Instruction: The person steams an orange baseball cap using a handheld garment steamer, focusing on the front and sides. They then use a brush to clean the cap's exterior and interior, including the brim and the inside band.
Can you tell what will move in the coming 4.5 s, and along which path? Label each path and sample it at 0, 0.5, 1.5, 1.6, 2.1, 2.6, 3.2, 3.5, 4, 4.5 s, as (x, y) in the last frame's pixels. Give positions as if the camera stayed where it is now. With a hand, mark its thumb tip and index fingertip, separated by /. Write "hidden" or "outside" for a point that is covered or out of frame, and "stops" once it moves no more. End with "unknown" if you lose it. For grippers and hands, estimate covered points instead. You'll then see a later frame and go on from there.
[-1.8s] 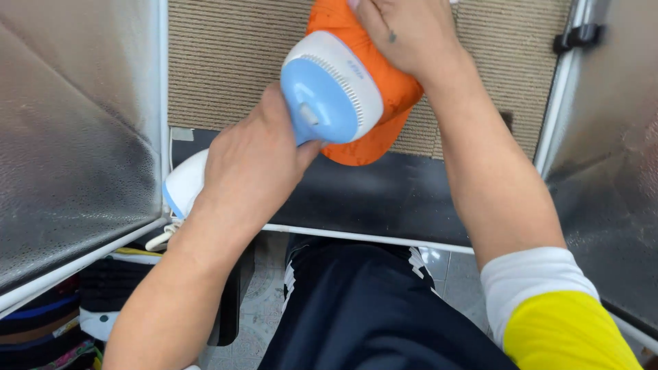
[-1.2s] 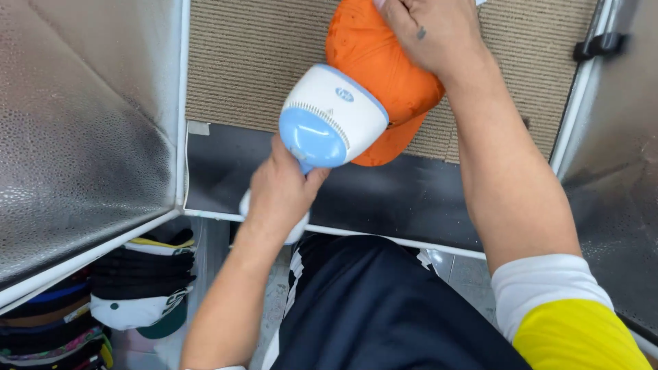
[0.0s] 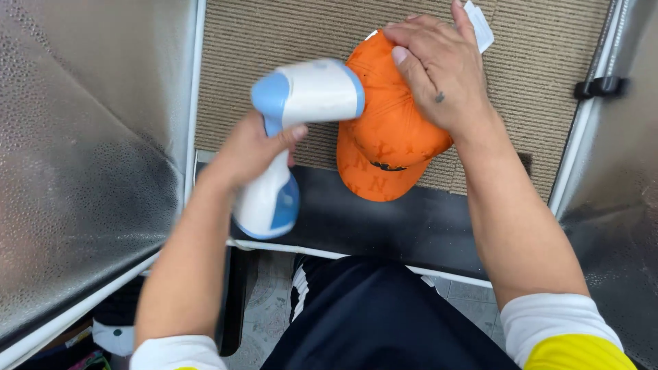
orange baseball cap: (393, 115) (392, 119) (385, 116) (385, 117) (387, 114) (406, 111) (398, 131) (400, 128) (403, 129) (409, 125)
white and blue handheld garment steamer: (288, 134) (292, 91) (190, 68) (185, 79) (181, 95) stops
wooden bristle brush: (524, 162) (524, 162) (524, 162) (524, 162) (524, 162) (524, 162) (524, 162) (507, 186) (542, 147) (521, 124)
left hand: (305, 130)/(293, 127) (330, 105)/(283, 62) (239, 84)/(187, 71) (235, 85)/(189, 74) (231, 119)/(189, 117) (360, 113)/(345, 79) (350, 161)/(348, 150) (353, 158)/(353, 150) (349, 160)/(349, 150) (405, 189)/(406, 169)
right hand: (400, 50)/(386, 33) (406, 46)/(397, 13) (407, 52)/(398, 20) (407, 52)/(398, 20) (405, 53)/(396, 24) (472, 119)/(470, 89) (454, 158)/(447, 142) (494, 165)/(532, 143) (576, 165)/(582, 167) (532, 140)/(538, 102)

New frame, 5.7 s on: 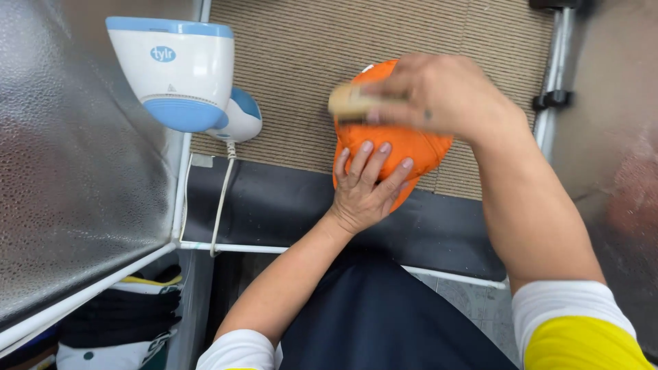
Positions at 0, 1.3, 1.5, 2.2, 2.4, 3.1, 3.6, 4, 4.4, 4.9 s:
orange baseball cap: (396, 136) (413, 149) (391, 146) (398, 145) (404, 147) (407, 142) (405, 144) (400, 140) (400, 147) (399, 140)
wooden bristle brush: (362, 103) (560, 135) (544, 175) (545, 173) (595, 180) (540, 97) (521, 139) (550, 186) (594, 180) (484, 147)
left hand: (405, 177)/(408, 160) (417, 119)/(408, 97) (405, 79)/(404, 61) (442, 75)/(437, 64) (434, 74)/(450, 42) (381, 111)/(409, 109) (381, 110)/(407, 106) (379, 102)/(402, 110) (381, 104)/(403, 111) (385, 116)/(405, 106)
right hand: (374, 101)/(368, 73) (514, 105)/(513, 86) (453, 147)/(461, 112) (475, 149)/(473, 132) (482, 156)/(492, 130) (458, 87)/(450, 73) (461, 84)/(449, 78) (468, 159)/(475, 140) (469, 140)/(479, 110) (461, 124)/(459, 110)

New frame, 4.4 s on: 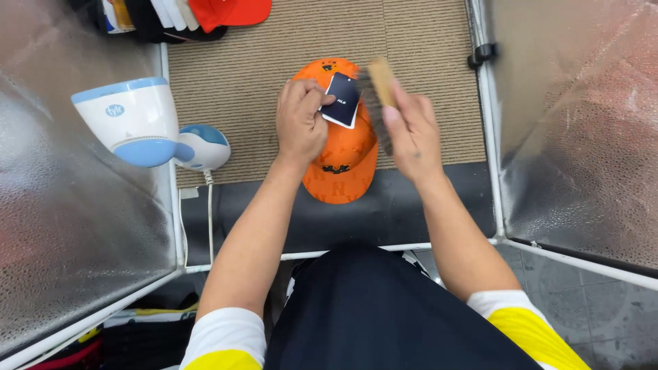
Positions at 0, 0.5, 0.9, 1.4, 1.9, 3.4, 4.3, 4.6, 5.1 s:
orange baseball cap: (341, 134) (333, 127) (333, 131) (338, 125) (338, 127) (331, 130) (326, 126) (328, 131) (325, 125)
wooden bristle brush: (380, 98) (386, 104) (356, 129) (411, 138) (395, 160) (325, 111) (288, 63) (318, 86) (283, 146)
left hand: (313, 102)/(332, 102) (315, 110)/(328, 96) (324, 68)/(324, 60) (319, 69)/(321, 59) (319, 69)/(321, 63) (326, 135)/(319, 95) (293, 65)/(281, 72) (328, 106)/(321, 69) (285, 143)/(274, 137)
right hand: (388, 108)/(391, 81) (396, 100)/(395, 88) (365, 151)/(370, 120) (407, 159)/(434, 130) (402, 177)/(412, 151) (345, 138)/(342, 130) (345, 128)/(340, 127) stops

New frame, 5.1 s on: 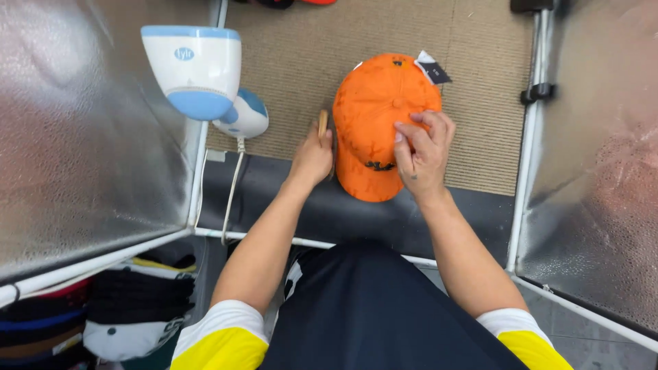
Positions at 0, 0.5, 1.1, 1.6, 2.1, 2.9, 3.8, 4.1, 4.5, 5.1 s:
orange baseball cap: (380, 123) (386, 125) (386, 127) (383, 131) (385, 125) (388, 143) (393, 140) (393, 139) (396, 139) (387, 136)
wooden bristle brush: (325, 134) (334, 98) (406, 58) (414, 80) (324, 94) (351, 81) (338, 125) (354, 62) (353, 143) (335, 191)
left hand: (330, 131)/(317, 123) (337, 110)/(323, 84) (402, 77)/(406, 53) (406, 101)/(416, 78) (322, 90)/(311, 78) (353, 83)/(354, 81) (346, 146)/(330, 117) (360, 80)/(347, 56) (360, 164)/(338, 136) (356, 208)/(338, 199)
right hand: (400, 131)/(398, 125) (401, 131)/(399, 126) (401, 132)/(398, 127) (399, 134)/(397, 127) (395, 130)/(444, 99) (399, 155)/(450, 121) (403, 150)/(448, 117) (408, 150)/(448, 117) (408, 147)/(451, 116) (352, 225)/(338, 195)

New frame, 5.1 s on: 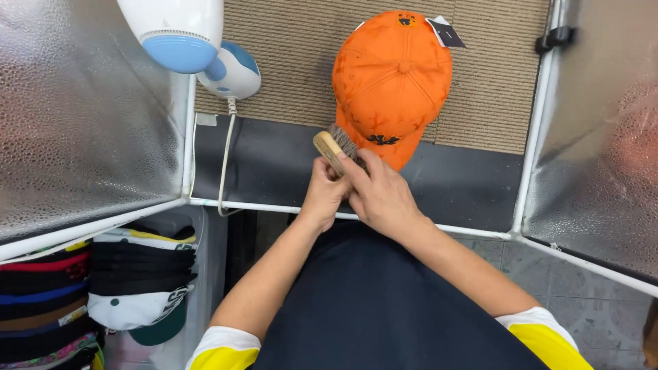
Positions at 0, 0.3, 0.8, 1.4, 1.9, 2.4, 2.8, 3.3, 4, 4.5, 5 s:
wooden bristle brush: (335, 150) (348, 144) (350, 140) (401, 153) (452, 134) (508, 92) (490, 116) (501, 110) stops
left hand: (358, 169)/(338, 162) (318, 149)/(328, 138) (327, 141)/(339, 143) (342, 139)/(346, 145) (340, 140)/(345, 146) (338, 141)/(345, 146) (336, 115)/(324, 115) (375, 65)/(338, 66) (378, 33)/(355, 33) (367, 52)/(353, 52) (367, 59)/(345, 71)
right hand: (354, 187)/(339, 154) (370, 171)/(353, 147) (346, 175)/(352, 145) (407, 178)/(407, 161) (449, 159)/(456, 150) (493, 113)/(501, 107) (501, 115)/(512, 119) (428, 71)/(439, 75) (432, 55)/(432, 36) (434, 59)/(432, 39) (424, 65)/(437, 65)

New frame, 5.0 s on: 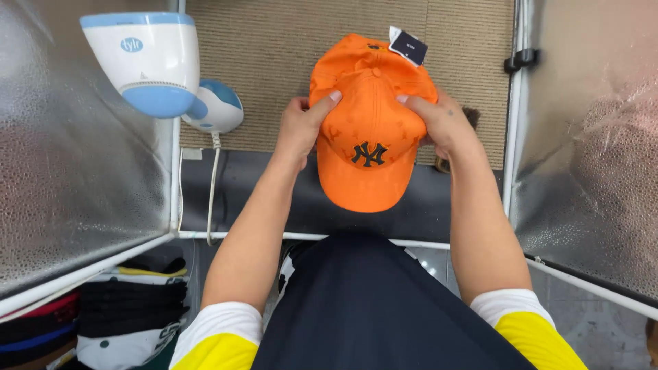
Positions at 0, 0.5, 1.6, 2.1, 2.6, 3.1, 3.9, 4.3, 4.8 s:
orange baseball cap: (370, 121) (402, 63) (421, 9) (412, 45) (346, 101) (365, 124) (355, 114) (349, 117) (360, 123)
wooden bristle brush: (459, 138) (459, 138) (459, 138) (459, 138) (459, 138) (457, 145) (482, 119) (466, 128) (466, 128)
left hand: (338, 94)/(320, 102) (363, 30)/(346, 59) (391, 1)/outside (323, 108)/(338, 54) (301, 120)/(300, 120) (321, 135)/(320, 131) (320, 156)/(320, 149) (331, 174)/(339, 165) (340, 177)/(350, 167)
right hand: (393, 96)/(407, 93) (448, 33)/(449, 26) outside (474, 6)/outside (454, 93)/(451, 103) (449, 123)/(476, 110) (492, 128)/(475, 117) (488, 124)/(503, 127) (339, 114)/(355, 91)

